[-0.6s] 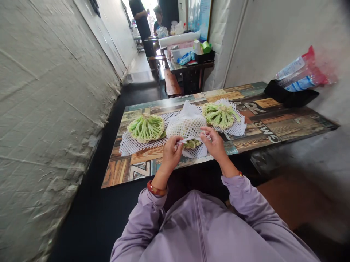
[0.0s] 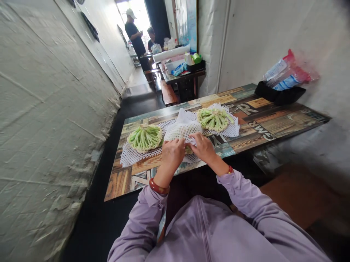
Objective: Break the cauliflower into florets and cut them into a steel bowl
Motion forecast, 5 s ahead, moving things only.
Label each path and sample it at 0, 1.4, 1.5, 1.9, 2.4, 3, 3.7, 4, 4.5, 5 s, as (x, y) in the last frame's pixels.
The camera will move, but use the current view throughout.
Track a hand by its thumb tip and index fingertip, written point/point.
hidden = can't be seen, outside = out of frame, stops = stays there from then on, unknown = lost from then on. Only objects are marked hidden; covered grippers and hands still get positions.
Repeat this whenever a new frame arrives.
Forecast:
white foam net wrap: (183, 131) (185, 135) (185, 136) (181, 136) (181, 134) (180, 135) (181, 136) (180, 133) (186, 141) (185, 140)
left hand: (184, 145)/(185, 143) (175, 146)/(172, 141) (185, 150)/(178, 143) (169, 150)/(172, 149) (177, 149)/(174, 142) (174, 148)/(178, 146) (174, 150)/(178, 149) (177, 144)/(178, 146) (172, 150)/(175, 153) (179, 141)/(174, 132)
right hand: (190, 142)/(188, 137) (201, 141)/(195, 135) (201, 140)/(195, 134) (193, 145)/(187, 134) (182, 142)/(173, 138) (184, 140)/(178, 140) (185, 143)/(180, 144) (177, 140)/(179, 143) (193, 113)/(191, 122) (188, 126)/(186, 124)

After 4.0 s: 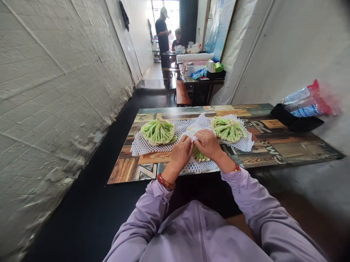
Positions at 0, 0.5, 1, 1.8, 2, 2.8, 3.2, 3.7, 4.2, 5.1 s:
white foam net wrap: (197, 134) (201, 143) (201, 142) (199, 142) (201, 149) (197, 157) (205, 153) (197, 157) (200, 148) (205, 139)
pale cauliflower head: (200, 148) (200, 148) (200, 148) (200, 148) (200, 148) (200, 148) (200, 148) (200, 145) (202, 138) (208, 129)
left hand: (193, 144)/(192, 146) (187, 148)/(189, 151) (194, 141)/(191, 132) (194, 133)/(191, 136) (201, 141)/(197, 147) (168, 154)/(165, 147) (200, 161)/(202, 147) (189, 170)/(182, 150) (191, 150)/(188, 134) (204, 129)/(199, 119)
right hand: (194, 139)/(195, 143) (214, 117)/(209, 126) (208, 129)/(204, 126) (198, 130)/(193, 128) (205, 124)/(201, 124) (222, 136)/(222, 134) (234, 132)/(233, 123) (218, 131)/(213, 128) (222, 123)/(219, 121) (220, 124)/(216, 125)

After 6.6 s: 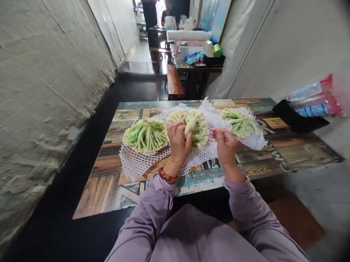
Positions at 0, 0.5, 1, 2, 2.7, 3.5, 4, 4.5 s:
pale cauliflower head: (190, 128) (197, 133) (200, 133) (202, 134) (200, 130) (199, 132) (198, 130) (194, 131)
left hand: (191, 131)/(189, 130) (211, 149)/(214, 135) (211, 148)/(210, 136) (212, 146)/(213, 137) (208, 141)/(208, 131) (207, 148)/(209, 133) (202, 141)/(205, 131) (196, 136)/(195, 128)
right hand: (216, 132)/(210, 131) (212, 131)/(209, 134) (213, 130)/(210, 130) (217, 127)/(213, 132) (210, 125)/(210, 128) (209, 124)/(211, 133) (210, 120)/(208, 120) (205, 122)/(202, 118)

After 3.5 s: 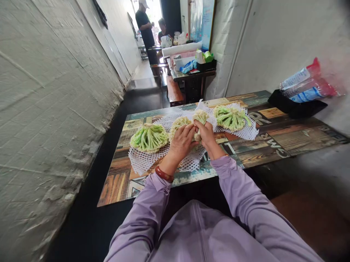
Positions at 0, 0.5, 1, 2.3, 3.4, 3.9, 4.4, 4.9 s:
pale cauliflower head: (188, 128) (188, 127) (186, 129) (183, 134) (184, 130) (181, 130) (183, 131) (180, 131)
left hand: (197, 141)/(197, 128) (193, 136)/(194, 127) (188, 133)/(187, 126) (164, 130)/(160, 123) (183, 135)/(175, 125) (177, 132)/(173, 123) stops
right hand: (195, 120)/(199, 128) (196, 117)/(196, 117) (194, 119)/(192, 117) (189, 125)/(189, 127) (186, 126)/(191, 127) (185, 127)/(188, 125) (185, 124)/(188, 122) (182, 126)/(185, 122)

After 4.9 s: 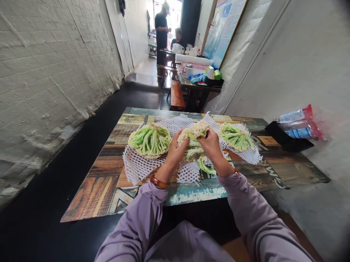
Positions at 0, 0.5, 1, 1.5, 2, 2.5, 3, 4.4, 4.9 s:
large cauliflower floret: hidden (219, 120) (213, 132) (215, 138) (219, 147) (224, 160) stops
left hand: (189, 140)/(184, 131) (186, 139)/(182, 133) (183, 137)/(181, 134) (182, 138)/(182, 136) (182, 136)/(182, 135) (183, 135)/(183, 134) (176, 130)/(178, 128) (192, 146)/(182, 125) (192, 146)/(183, 126)
right hand: (195, 135)/(198, 131) (208, 121)/(206, 119) (208, 138)/(212, 137) (210, 137)/(209, 131) (215, 139)/(215, 139) (206, 139)/(204, 136) (202, 134)/(199, 129) (195, 137)/(194, 132) (202, 128)/(198, 131)

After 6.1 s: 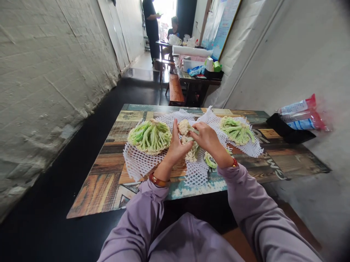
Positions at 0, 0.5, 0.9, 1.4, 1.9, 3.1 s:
pale cauliflower head: (188, 139) (192, 137) (194, 138) (195, 139) (195, 142) (190, 141)
left hand: (194, 142)/(177, 118) (192, 143)/(191, 126) (193, 143)/(193, 128) (193, 143)/(194, 130) (187, 140)/(186, 128) unknown
right hand: (189, 131)/(191, 131) (196, 126)/(197, 129) (199, 124)/(199, 129) (201, 121)/(199, 131) (210, 121)/(211, 129) (204, 137)/(199, 127)

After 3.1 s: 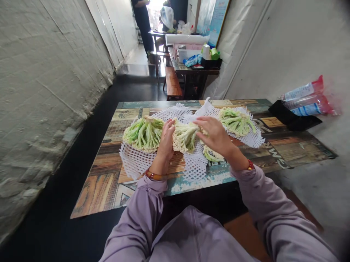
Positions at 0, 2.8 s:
right hand: (200, 131)/(194, 122) (205, 125)/(207, 124)

